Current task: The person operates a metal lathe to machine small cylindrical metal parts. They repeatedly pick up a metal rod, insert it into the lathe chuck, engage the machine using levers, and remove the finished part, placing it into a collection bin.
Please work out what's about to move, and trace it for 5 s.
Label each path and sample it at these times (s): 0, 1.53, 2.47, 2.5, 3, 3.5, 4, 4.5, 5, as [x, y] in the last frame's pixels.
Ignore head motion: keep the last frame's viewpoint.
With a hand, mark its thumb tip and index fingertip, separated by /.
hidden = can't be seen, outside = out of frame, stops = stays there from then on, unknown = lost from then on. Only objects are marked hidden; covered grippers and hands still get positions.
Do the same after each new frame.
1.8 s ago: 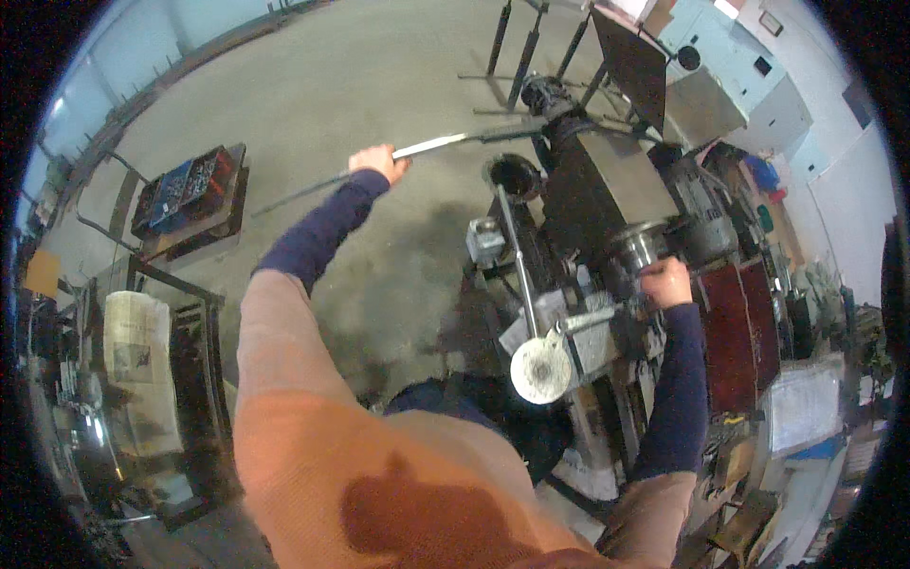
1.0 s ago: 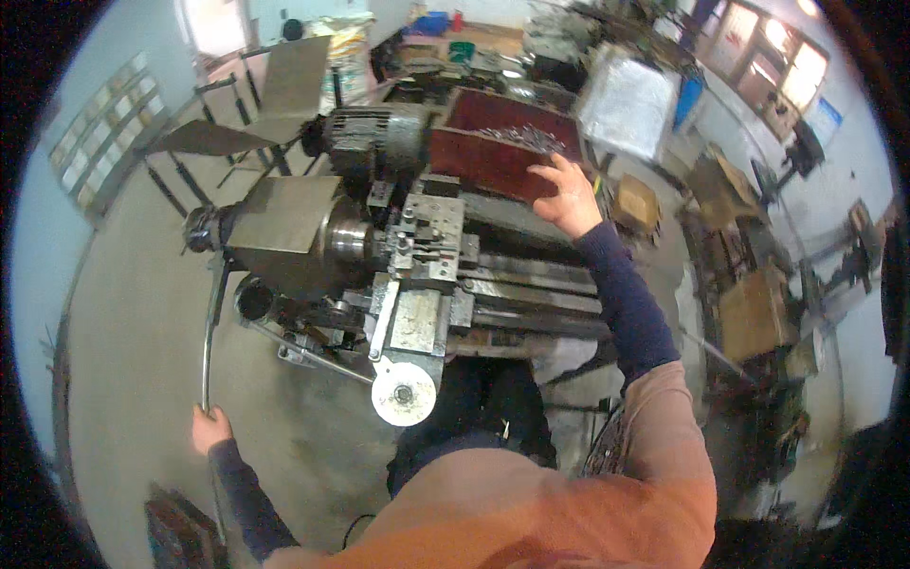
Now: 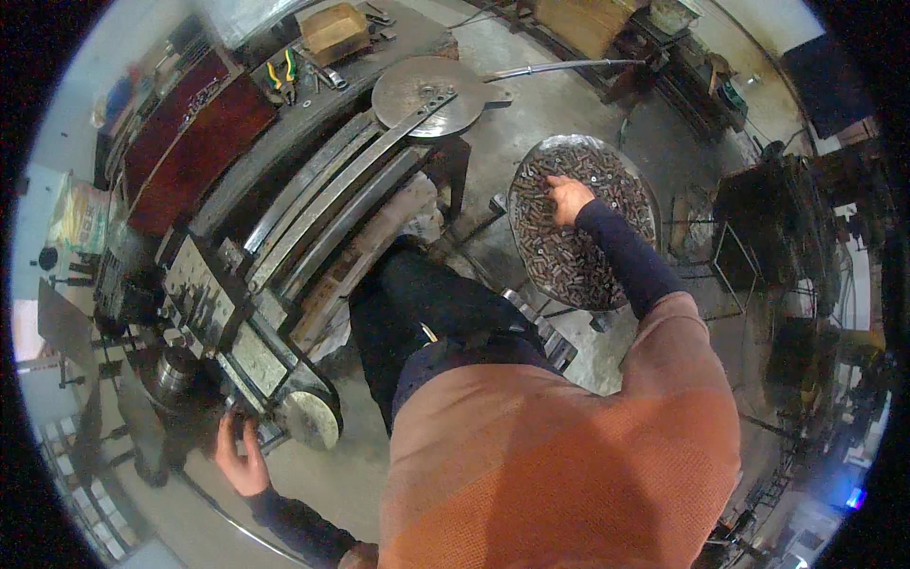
long steel collet clamping lever: [227, 519] [227, 519] [231, 552] [240, 552] [271, 547] [240, 556] stops
carriage feed lever with grey round disc: [540, 67] [540, 67] [540, 67] [540, 67] [540, 67] [540, 67] [540, 67] [510, 59] [548, 80]
lathe carriage with steel tool block: [199, 299] [199, 299] [199, 299] [199, 299] [199, 299] [199, 299] [199, 299] [255, 242] [245, 254]
small hollow metal cylinder: [549, 186] [306, 346] [190, 341] stops
left hand: [244, 426]/[234, 411] [308, 363]/[294, 340] [233, 529]/[221, 531] [245, 538]/[234, 540] [298, 544]/[300, 551] outside [272, 448]/[263, 451] [274, 458]/[263, 459] [239, 453]/[244, 454]
right hand: [559, 213]/[554, 198] [353, 328]/[323, 340] [197, 334]/[188, 332] [197, 335]/[189, 331] [194, 339]/[187, 339] [193, 341]/[187, 336] [200, 316]/[170, 320] [500, 76]/[492, 56] [565, 91]/[569, 85]

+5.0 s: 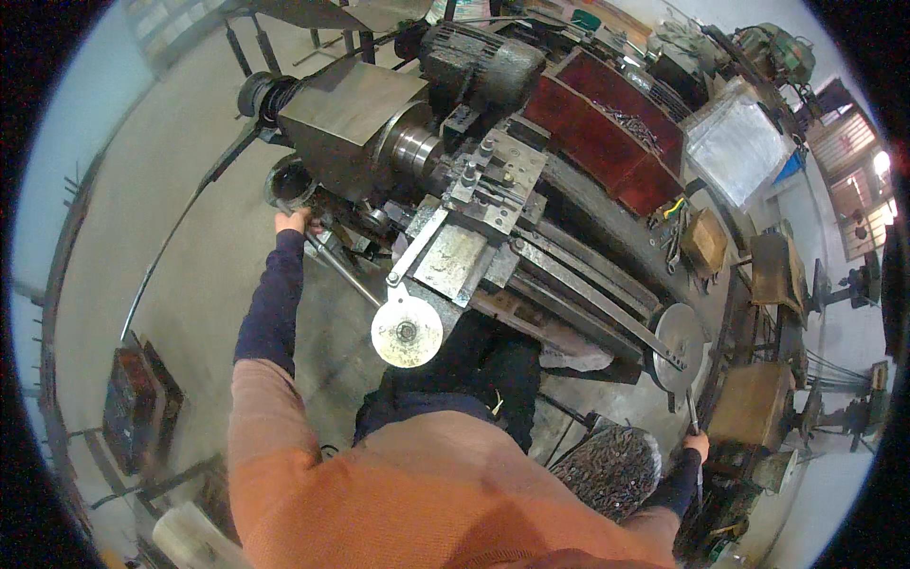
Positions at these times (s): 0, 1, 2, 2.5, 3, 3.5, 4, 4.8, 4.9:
long steel collet clamping lever: [173, 232] [173, 232] [173, 232] [173, 232] [173, 232] [173, 232] [173, 232] [223, 238] [220, 238]
cross-slide lever with pale round disc: [338, 266] [335, 260] [305, 317] [306, 310] [297, 322] stops
carriage feed lever with grey round disc: [692, 418] [679, 435] [669, 436] [672, 428] [706, 406] stops
lathe carriage with steel tool block: [488, 185] [485, 180] [487, 208] stops
small hollow metal cylinder: [448, 164] [448, 164] [448, 164] [448, 164] [448, 164] [448, 164] [448, 164] [455, 161] [463, 176]
left hand: [300, 208]/[298, 212] [299, 209]/[295, 212] [246, 295]/[245, 294] [246, 287]/[247, 291] [216, 294]/[206, 290] [324, 239]/[314, 236] [303, 240]/[297, 231] [224, 272]/[208, 280] [240, 255]/[226, 256]
right hand: [688, 435]/[693, 435] [666, 446]/[677, 454] [659, 464]/[663, 470] [659, 444]/[677, 440] [702, 409]/[712, 410] [649, 435]/[659, 428] [675, 308]/[682, 287] [463, 166]/[466, 157] [466, 192]/[464, 177]

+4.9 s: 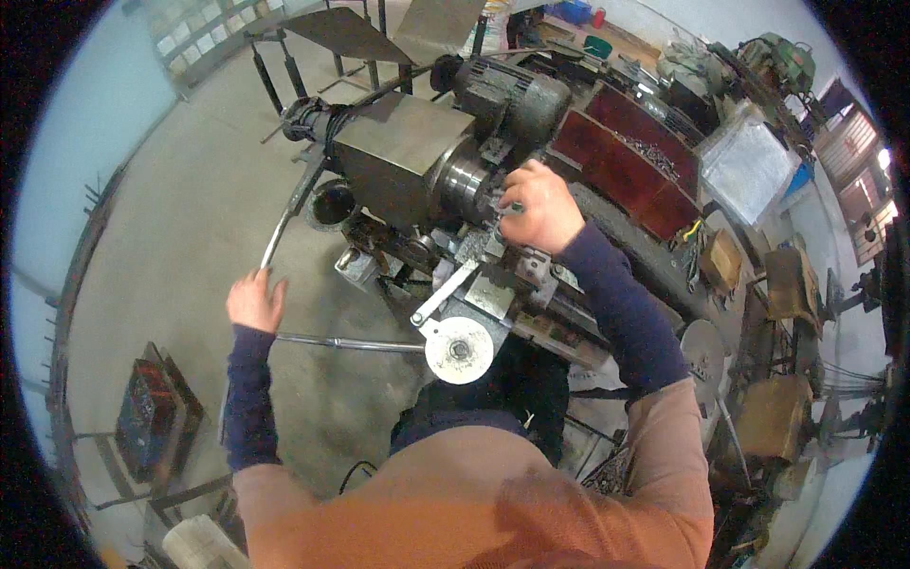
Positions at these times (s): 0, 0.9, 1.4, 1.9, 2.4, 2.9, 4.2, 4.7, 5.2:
long steel collet clamping lever: [267, 260] [256, 276] [256, 276] [256, 276] [255, 282] [212, 233] [221, 251] stops
cross-slide lever with pale round disc: [338, 343] [338, 343] [338, 343] [338, 343] [338, 343] [338, 343] [355, 334] [347, 340] [346, 332]
carriage feed lever with grey round disc: [727, 417] [727, 417] [727, 417] hidden hidden hidden [749, 437] [699, 439] [693, 439]
lathe carriage with steel tool block: [532, 253] [532, 253] [532, 253] [532, 253] [532, 253] [532, 253] [548, 251] [524, 237] [523, 233]
small hollow metal cylinder: [508, 208] [498, 284] [500, 265] [505, 206] [492, 200] [496, 197] [486, 195] stops
left hand: [287, 278]/[272, 279] [483, 280]/[495, 291] [484, 265]/[485, 272] [393, 243]/[392, 229] [251, 317]/[239, 307] [190, 263]/[188, 260] [285, 317]/[283, 314] [271, 318]/[268, 313] [273, 304]/[270, 297]
right hand: [511, 222]/[509, 208] [509, 321]/[495, 294] [504, 305]/[488, 273] [509, 215]/[498, 206] [494, 205]/[491, 199] [494, 206]/[492, 198] [730, 440]/[738, 439] [685, 464]/[693, 464] [679, 462]/[688, 467]

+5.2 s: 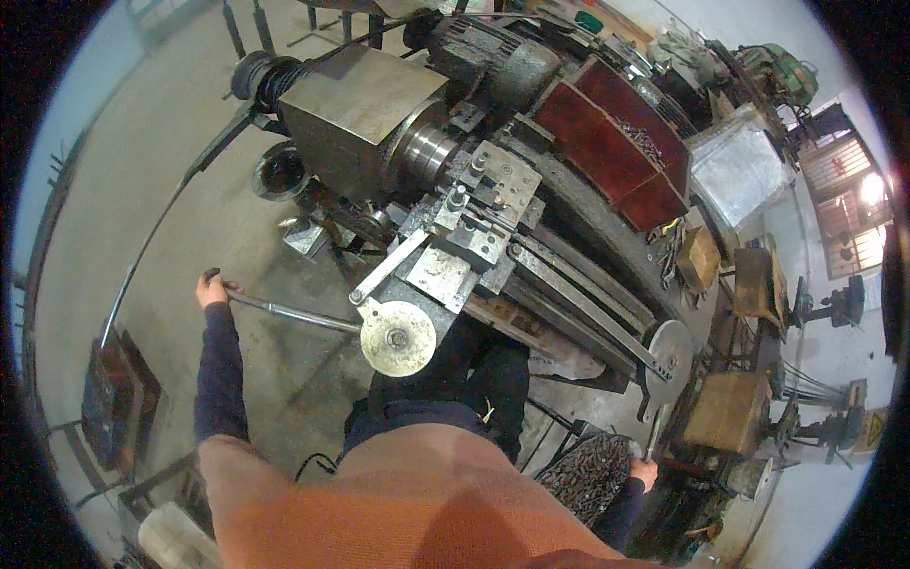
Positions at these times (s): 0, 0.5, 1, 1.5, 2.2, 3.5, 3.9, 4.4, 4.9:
long steel collet clamping lever: [158, 223] [158, 223] [158, 223] [158, 223] [158, 223] [169, 245] [191, 252] [201, 235] [201, 235]
cross-slide lever with pale round disc: [284, 310] [285, 311] [331, 263] [320, 265] [318, 255] stops
carriage feed lever with grey round disc: [653, 438] [661, 433] [662, 438] [666, 427] [689, 431] stops
lathe carriage with steel tool block: [483, 206] [471, 203] [493, 187] stops
small hollow metal cylinder: [442, 163] [442, 163] [442, 163] [442, 163] [442, 163] [431, 160] [496, 217] [535, 331] [532, 320]
left hand: [216, 276]/[214, 268] [218, 278]/[221, 278] [289, 200]/[289, 202] [282, 198]/[282, 202] [278, 224]/[265, 218] [183, 256]/[167, 261] [209, 279]/[193, 264] [526, 339]/[541, 324] [507, 321]/[518, 307]
right hand: [636, 458]/[645, 462] [649, 451]/[657, 451] [652, 452]/[657, 459] [654, 447]/[661, 452] [630, 443]/[649, 437] [440, 175]/[445, 164] [511, 258]/[496, 221] [541, 394]/[527, 342] [539, 374]/[532, 332]

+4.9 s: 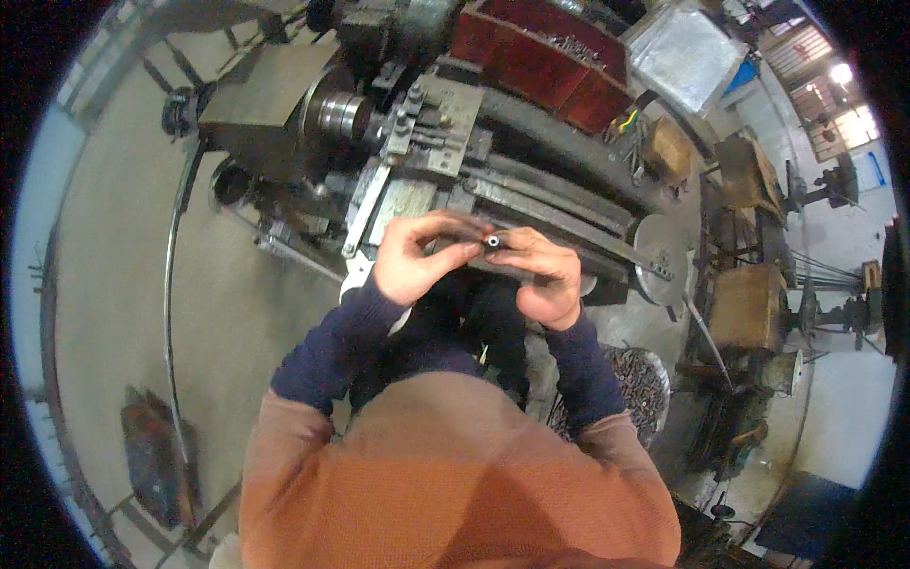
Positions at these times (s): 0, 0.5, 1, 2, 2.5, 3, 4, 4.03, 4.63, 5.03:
long steel collet clamping lever: [168, 270] [168, 270] [168, 270] [168, 270] [168, 270] [168, 270] [152, 273] [143, 274] [131, 273] [131, 273]
small hollow metal cylinder: [492, 242] [577, 70] hidden hidden hidden hidden hidden hidden hidden hidden
small hollow metal cylinder: hidden hidden hidden [612, 372] [518, 282] [476, 258] [394, 127] [392, 128] [382, 126] [382, 126]
left hand: [467, 250]/[475, 233] [320, 221]/[322, 213] [285, 212]/[276, 204] [295, 224]/[293, 216] [483, 280]/[486, 268] [463, 255]/[456, 266] [162, 313]/[155, 305] [149, 313]/[144, 304] [197, 245]/[193, 238] [250, 241]/[245, 234]
right hand: [515, 294]/[497, 255] [592, 105]/[594, 72] [648, 396]/[655, 387] [602, 383]/[610, 366] [527, 335]/[517, 295] [498, 298]/[473, 271] [389, 139]/[390, 126] [389, 141]/[387, 127] [421, 140]/[410, 110] [657, 268]/[658, 250]

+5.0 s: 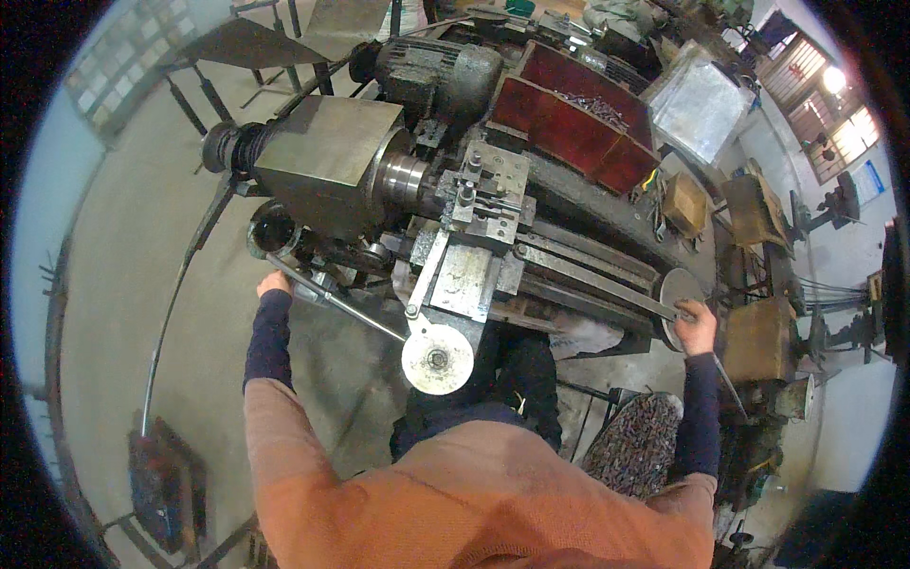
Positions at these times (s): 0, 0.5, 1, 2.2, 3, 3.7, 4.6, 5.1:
long steel collet clamping lever: [175, 296] [175, 296] [175, 296] [175, 296] [175, 296] [175, 296] [167, 293] [212, 332]
cross-slide lever with pale round disc: [338, 302] [344, 307] [349, 310] [317, 377] stops
carriage feed lever with grey round disc: [722, 374] [714, 362] [690, 382] [696, 381] [698, 375] [721, 363] stops
lathe carriage with steel tool block: [486, 196] [482, 192] [482, 192] [474, 219] [475, 217] [480, 223] stops
left hand: [283, 287]/[278, 279] [284, 250]/[283, 257] [292, 252]/[287, 253] [245, 368]/[241, 375] [245, 358]/[242, 362] [279, 297]/[266, 287] [192, 275]/[185, 267] [227, 357]/[212, 371]
right hand: [679, 319]/[681, 303] [706, 376]/[716, 377] [680, 407]/[691, 410] [692, 403]/[698, 409] [691, 401]/[697, 408] [693, 380]/[712, 366] [511, 196]/[500, 170] [443, 189]/[444, 179]

